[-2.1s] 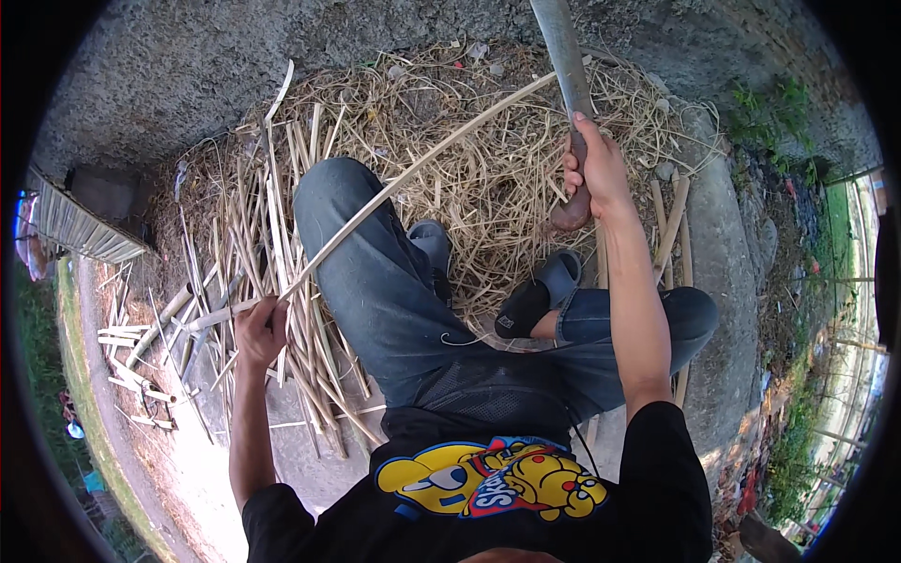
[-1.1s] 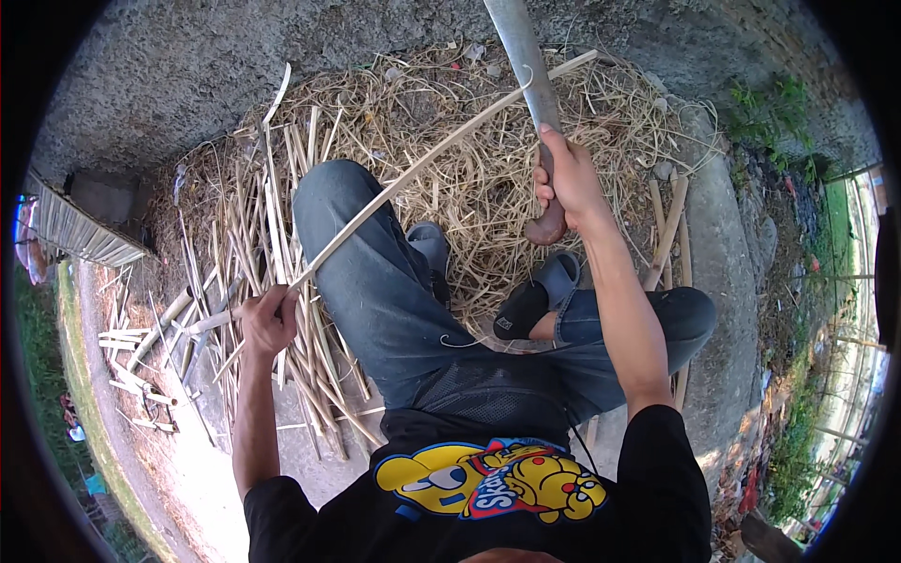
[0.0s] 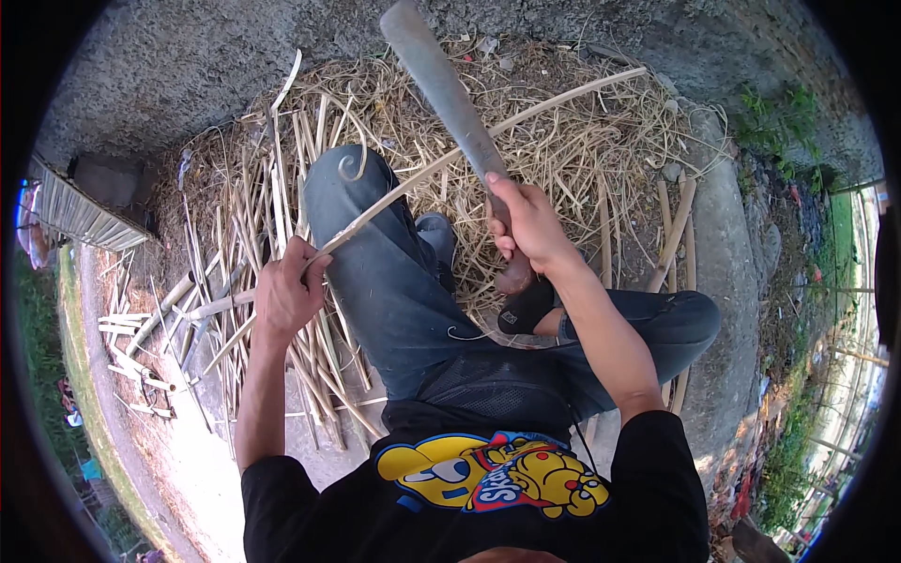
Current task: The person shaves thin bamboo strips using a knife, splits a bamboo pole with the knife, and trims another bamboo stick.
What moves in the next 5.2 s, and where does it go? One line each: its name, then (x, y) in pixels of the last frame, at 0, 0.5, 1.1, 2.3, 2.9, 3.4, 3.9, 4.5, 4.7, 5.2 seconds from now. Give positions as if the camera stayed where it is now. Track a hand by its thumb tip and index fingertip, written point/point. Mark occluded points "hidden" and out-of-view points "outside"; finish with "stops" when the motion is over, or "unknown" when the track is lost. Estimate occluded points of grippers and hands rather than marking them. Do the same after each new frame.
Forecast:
machete with wooden handle: (472, 138) (530, 96) (484, 117) (435, 160) (593, 100) (509, 125) (397, 153) (576, 117) (572, 122) (546, 177)
long thin bamboo strip: (417, 179) (408, 177) (430, 178) (472, 167) (441, 164) (454, 182) (442, 157) (146, 144) (264, 210) (256, 202)
left hand: (325, 252)/(311, 255) (329, 256)/(314, 261) (375, 227)/(356, 231) (388, 227)/(371, 233) (312, 254)/(310, 256) (338, 249)/(333, 250) (376, 216)/(362, 217) (113, 152)/(132, 158) (375, 141)/(382, 154) (471, 173)/(438, 142)
right hand: (496, 172)/(497, 207) (542, 141)/(533, 176) (515, 160)/(508, 198) (482, 206)/(484, 247) (597, 142)/(588, 174) (536, 177)/(532, 208) (434, 211)/(439, 258) (518, 187)/(519, 197) (502, 154)/(496, 150) (505, 174)/(502, 175)

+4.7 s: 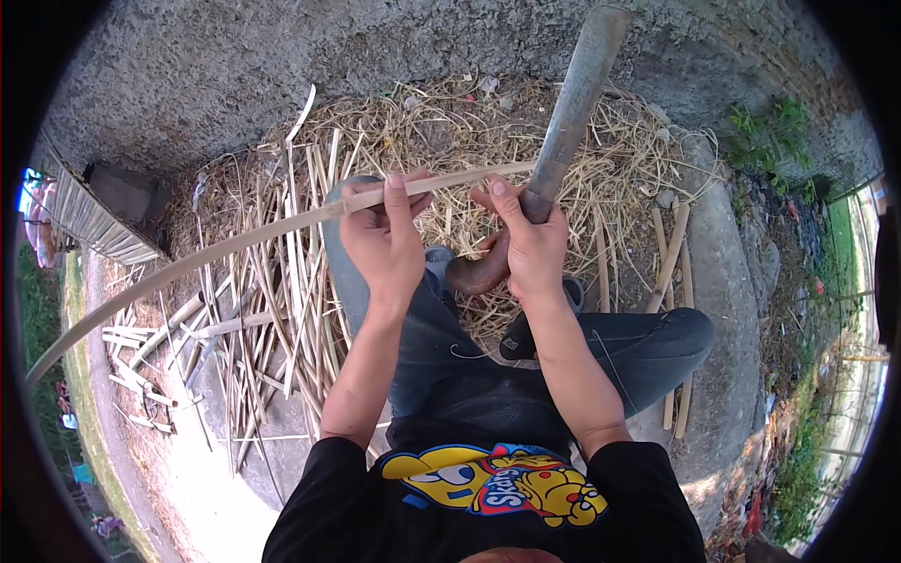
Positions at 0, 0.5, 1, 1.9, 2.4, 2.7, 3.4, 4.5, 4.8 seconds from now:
machete with wooden handle: (558, 152) (541, 206) (521, 213) (595, 145) (563, 200) (550, 182) (506, 215) (506, 228) (580, 166)
long thin bamboo strip: (289, 225) (277, 222) (345, 95) (437, 72) (424, 70) (451, 66) (454, 68) (497, 171) hidden
left hand: (388, 170)/(393, 182) (470, 201)/(442, 174) (368, 107)/(407, 129) (442, 73)/(460, 107) (423, 71)/(441, 106) (449, 62)/(464, 99) (451, 68)/(464, 103) (481, 76)/(487, 112) (451, 79)/(469, 112)
right hand: (496, 183)/(493, 180) (503, 204)/(501, 206) (512, 235)/(510, 249) (591, 179)/(574, 189) (560, 240)/(553, 259) (543, 235)/(540, 246) (515, 252)/(516, 269) (514, 252)/(522, 268) (552, 210)/(546, 232)

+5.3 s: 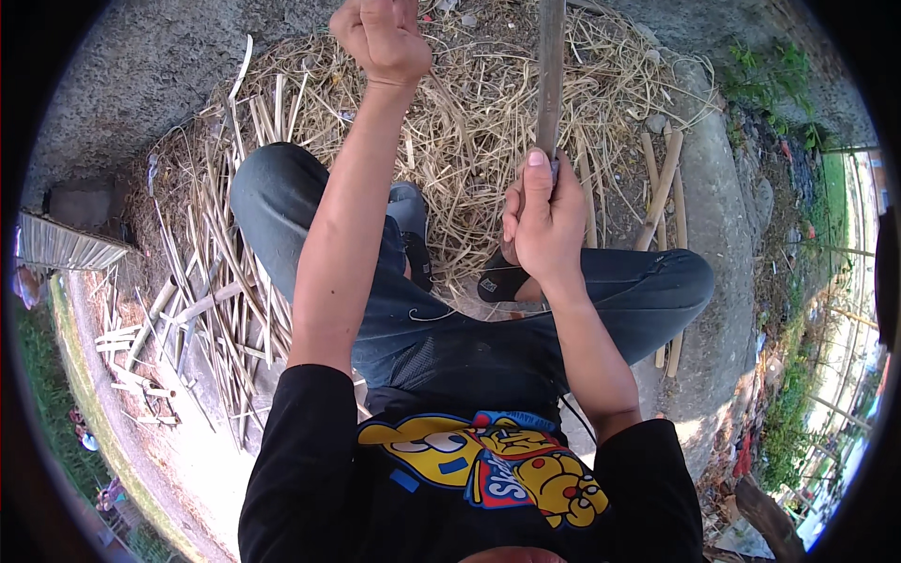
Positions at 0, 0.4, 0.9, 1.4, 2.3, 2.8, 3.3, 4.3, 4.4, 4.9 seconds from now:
machete with wooden handle: (549, 99) (524, 105) (561, 91) (519, 113) (546, 96) (588, 100) (538, 157) (590, 114) (596, 111) (523, 134)
left hand: outside/(394, 29) outside/(394, 30) outside/(389, 22) outside/(379, 30) (349, 5)/(389, 41) outside/(425, 33) outside/(413, 23) outside/(397, 28) outside/(399, 30) outside/(398, 29)
right hand: (516, 159)/(510, 184) (506, 155)/(506, 180) (543, 138)/(530, 165) (511, 161)/(502, 187) (520, 151)/(516, 177) (585, 139)/(551, 166) (543, 202)/(530, 218) (572, 185)/(539, 164) (581, 181)/(545, 153) (524, 178)/(518, 199)

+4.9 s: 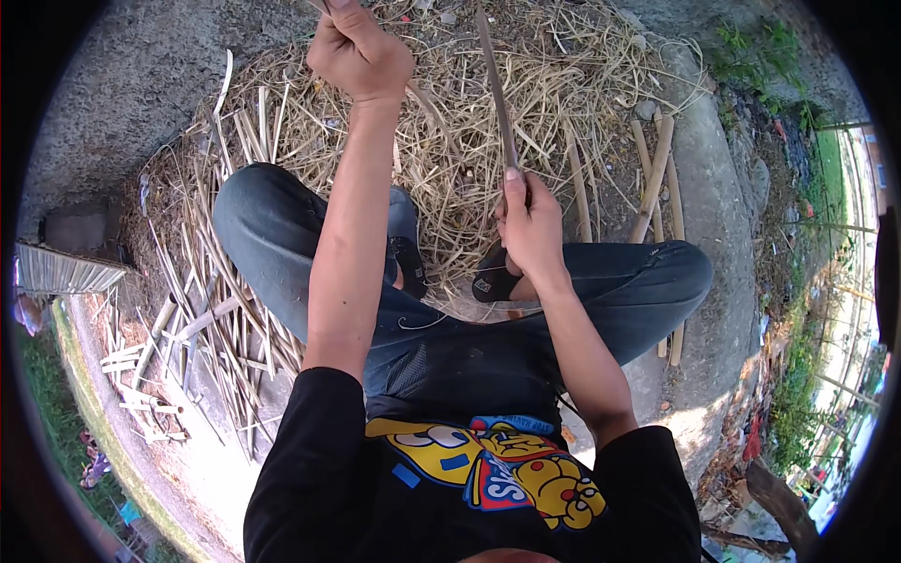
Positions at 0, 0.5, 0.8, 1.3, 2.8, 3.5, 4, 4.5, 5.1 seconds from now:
machete with wooden handle: (505, 129) (469, 202) (535, 124) (609, 120) (289, 167) (309, 148) (449, 61) (493, 41) outside
long thin bamboo strip: (414, 93) (308, 10) (287, 106) (180, 199) (294, 195) (330, 176) (301, 191) (296, 192) (319, 182)
left hand: outside/(364, 34) (336, 6)/(364, 43) (150, 117)/(216, 106) (60, 407)/(70, 373) (258, 299)/(268, 335) (271, 312)/(279, 347) (264, 305)/(273, 341) (261, 306)/(271, 339) (257, 299)/(261, 329)
right hand: (509, 175)/(505, 196) (474, 211)/(480, 223) (524, 170)/(521, 183) (581, 181)/(572, 192) (358, 218)/(402, 211) (385, 165)/(431, 167) (454, 100)/(462, 142) (478, 97)/(470, 119) (494, 35)/(495, 75)

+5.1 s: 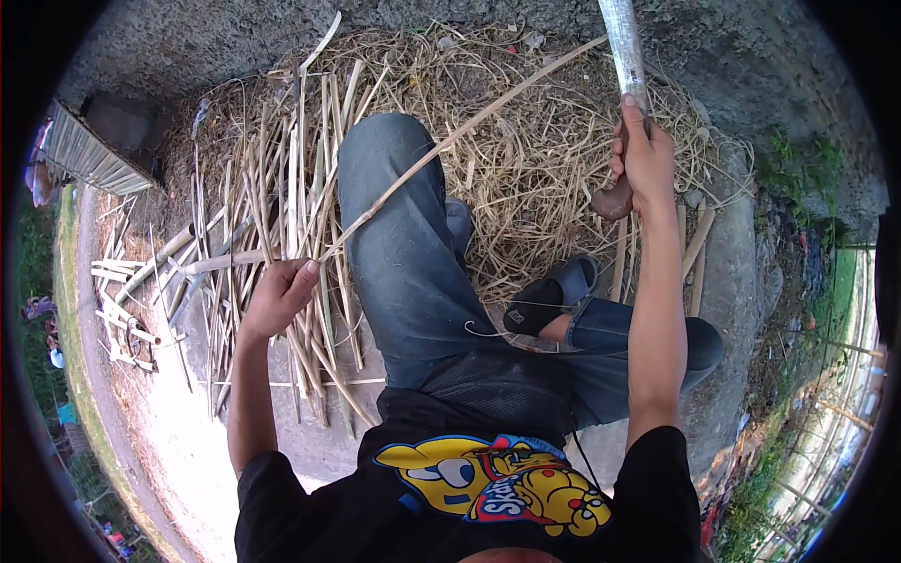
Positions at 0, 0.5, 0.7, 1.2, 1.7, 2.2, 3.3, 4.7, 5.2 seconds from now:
machete with wooden handle: (628, 63) (601, 73) (452, 119) (539, 93) (496, 114) (480, 114) (445, 112) (396, 172) (384, 172)
long thin bamboo strip: (415, 169) (425, 159) (429, 154) (431, 159) (438, 154) (442, 149) (438, 154) (456, 182) (438, 171)
left hand: (314, 258)/(304, 290) (323, 245)/(307, 282) (331, 237)/(312, 277) (325, 244)/(309, 285) (336, 231)/(315, 274) (358, 216)/(339, 257) (372, 216)/(357, 255) (380, 232)/(363, 277) (363, 245)/(352, 289)
right hand: (620, 102)/(607, 134) (585, 108)/(583, 140) (496, 174)/(513, 199) (540, 137)/(546, 171) (506, 166)/(517, 197) (484, 173)/(495, 205) (464, 176)/(474, 207) (455, 225)/(472, 252) (440, 244)/(470, 248)

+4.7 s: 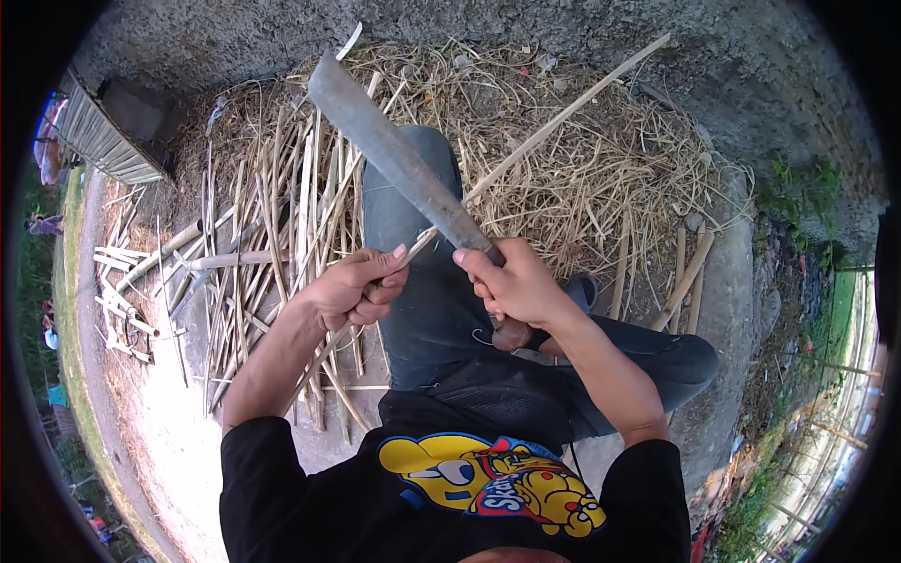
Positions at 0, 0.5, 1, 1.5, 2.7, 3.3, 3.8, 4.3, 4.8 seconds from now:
machete with wooden handle: (415, 183) (403, 182) (403, 193) (447, 151) (642, 85) (577, 100) (510, 129) (488, 140) (672, 128)
long thin bamboo strip: (472, 196) (454, 185) (441, 184) (429, 192) (440, 193) (445, 190) (442, 194) (427, 208) (412, 190)
left hand: (397, 239)/(377, 281) (379, 250)/(364, 292) (358, 272)/(355, 310) (346, 282)/(340, 325) (307, 301)/(297, 316) (316, 290)/(305, 305) (328, 276)/(314, 284) (317, 290)/(304, 300) (318, 289)/(306, 320)
right hand: (468, 236)/(483, 263) (453, 254)/(480, 260) (464, 267)/(486, 236) (504, 220)/(524, 191) (640, 134)/(651, 158) (600, 168)/(608, 192) (557, 176)/(589, 170) (553, 177)/(584, 172) (671, 157)/(651, 181)

